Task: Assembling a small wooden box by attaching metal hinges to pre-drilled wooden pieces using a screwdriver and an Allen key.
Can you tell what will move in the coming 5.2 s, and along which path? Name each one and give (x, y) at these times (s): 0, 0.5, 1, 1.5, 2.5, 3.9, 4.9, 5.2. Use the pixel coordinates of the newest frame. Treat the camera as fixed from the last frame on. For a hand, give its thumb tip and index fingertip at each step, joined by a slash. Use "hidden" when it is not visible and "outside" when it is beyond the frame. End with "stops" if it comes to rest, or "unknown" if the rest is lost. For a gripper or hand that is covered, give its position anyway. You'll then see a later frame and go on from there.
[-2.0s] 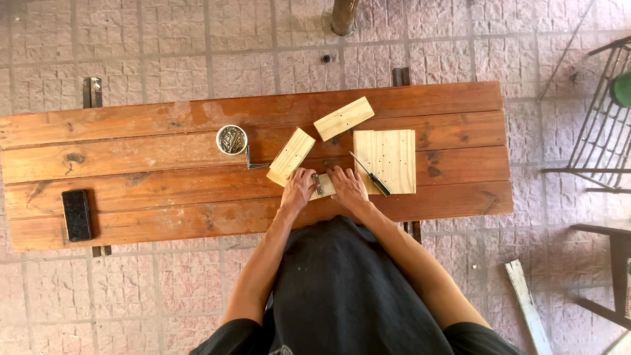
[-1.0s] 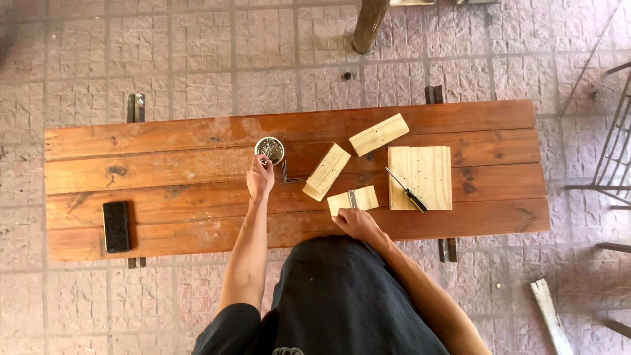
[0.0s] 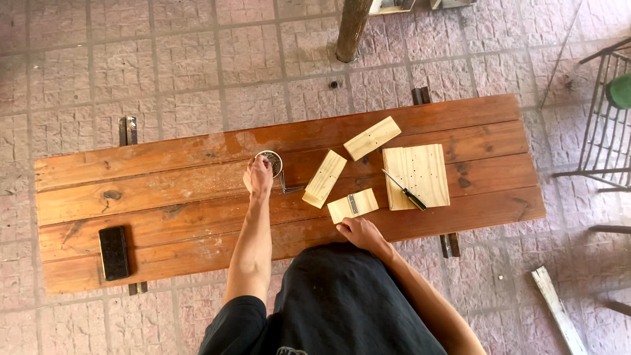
small pale wooden block: (353, 205) (353, 205) (353, 205) (353, 205) (353, 205) (361, 204) (368, 204) (368, 204)
black and yellow screwdriver: (405, 190) (405, 190) (405, 190) (406, 189) (408, 191) (374, 205) hidden hidden
left hand: (268, 163)/(267, 163) (278, 177)/(277, 176) (297, 184)/(296, 183) (358, 213)/(358, 210) (359, 212)/(361, 208) (356, 207)/(359, 203) (391, 203)/(384, 193) (390, 203)/(386, 202)
right hand: (338, 228)/(345, 231) (338, 228)/(345, 231) (342, 223)/(348, 225) (394, 199)/(395, 199) (409, 195)/(411, 186) (375, 213)/(370, 202) (372, 209)/(371, 203) (374, 208)/(375, 208)

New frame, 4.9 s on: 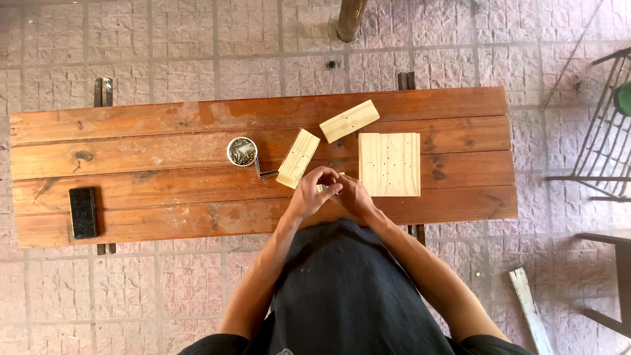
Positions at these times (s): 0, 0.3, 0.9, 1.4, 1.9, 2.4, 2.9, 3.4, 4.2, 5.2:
black and yellow screwdriver: hidden hidden (333, 184) (334, 188) (329, 182) hidden hidden hidden (340, 200) (351, 206)
left hand: (343, 186)/(339, 176) (344, 186)/(340, 185) (342, 190)/(331, 180) (333, 184)/(337, 187) (337, 186)/(328, 178) (324, 185)/(327, 178) (326, 183)/(330, 183) (335, 186)/(328, 181) (317, 208)/(314, 174) (324, 194)/(316, 189)
right hand: (331, 192)/(331, 185) (334, 191)/(335, 191) (330, 192)/(332, 189) (327, 196)/(334, 193) (328, 190)/(334, 190) (322, 195)/(331, 190) (321, 197)/(328, 187) (325, 188)/(327, 188) (342, 206)/(343, 206) (356, 217)/(360, 212)

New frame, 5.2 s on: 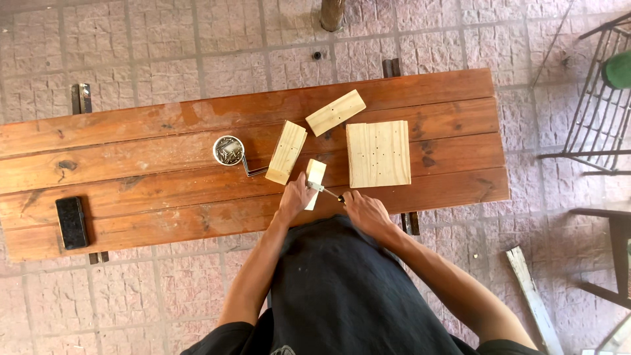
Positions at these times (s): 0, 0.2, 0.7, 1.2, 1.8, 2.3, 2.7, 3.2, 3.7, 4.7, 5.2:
black and yellow screwdriver: (340, 198) (343, 187) (341, 177) (340, 186) (335, 177) (341, 184) (333, 179) (338, 187) (334, 181) (331, 183) (337, 182)
right hand: (346, 209)/(350, 203) (349, 194)/(353, 190) (341, 183)/(352, 182) (337, 187)/(346, 191) (336, 177)/(342, 182) (339, 186)/(342, 197) (339, 183)/(342, 184) (338, 184)/(339, 195) (338, 189)/(346, 194) (337, 190)/(342, 196) (336, 182)/(344, 186)

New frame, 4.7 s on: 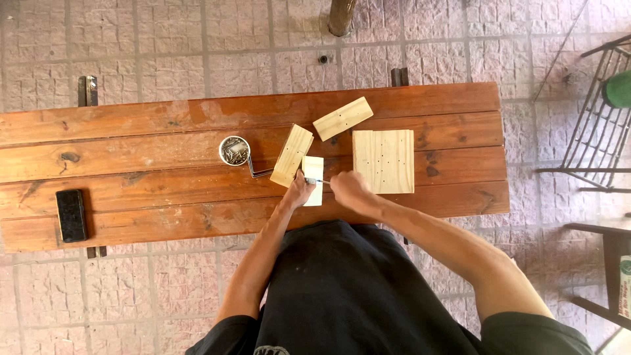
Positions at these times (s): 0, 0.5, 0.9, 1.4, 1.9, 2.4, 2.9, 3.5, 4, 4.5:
right hand: (339, 191)/(345, 198) (340, 184)/(348, 188) (336, 191)/(341, 194) (345, 184)/(347, 188) (339, 185)/(342, 198) (342, 184)/(343, 184) (338, 183)/(341, 194) (341, 179)/(341, 181) (338, 190)/(342, 200) (334, 192)/(340, 196)

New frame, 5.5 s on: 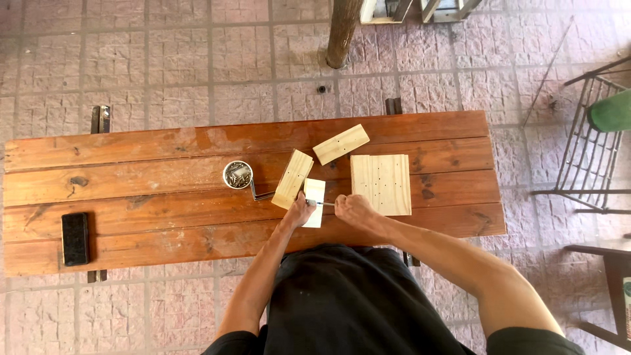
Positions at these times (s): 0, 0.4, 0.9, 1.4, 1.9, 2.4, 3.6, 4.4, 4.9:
right hand: (348, 204)/(346, 205) (341, 207)/(344, 217) (349, 210)/(348, 208) (338, 209)/(348, 215) (337, 220)/(350, 228) (341, 218)/(347, 217) (338, 216)/(340, 214) (332, 212)/(338, 217) (338, 211)/(340, 224)

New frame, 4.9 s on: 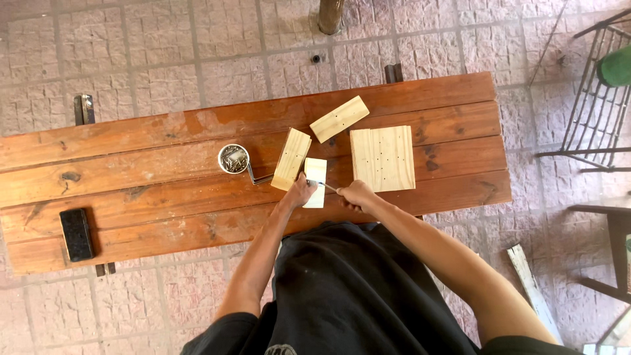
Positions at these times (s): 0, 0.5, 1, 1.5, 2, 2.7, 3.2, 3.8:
small pale wooden block: (314, 183) (314, 182) (314, 184) (315, 188) (316, 189) (330, 185) (365, 168) (381, 162)
small metal hinge: (313, 182) (312, 182) (312, 183) (314, 188) (313, 188) (328, 185) (364, 168) (380, 161)
black and yellow screwdriver: (338, 191) (332, 188) (335, 189) (357, 192) (365, 186) (364, 184) (372, 195) (372, 195)
left hand: (310, 185)/(312, 189) (316, 185)/(308, 182) (318, 186)/(309, 183) (318, 189)/(310, 186) (320, 192)/(311, 185) (338, 191)/(331, 184) (371, 175)/(359, 172) (343, 174)/(342, 176)
right hand: (338, 192)/(341, 205) (330, 195)/(335, 198) (334, 186)/(333, 192) (355, 192)/(355, 202) (363, 196)/(372, 194) (358, 186)/(365, 186) (380, 176)/(378, 171) (392, 172)/(393, 169)

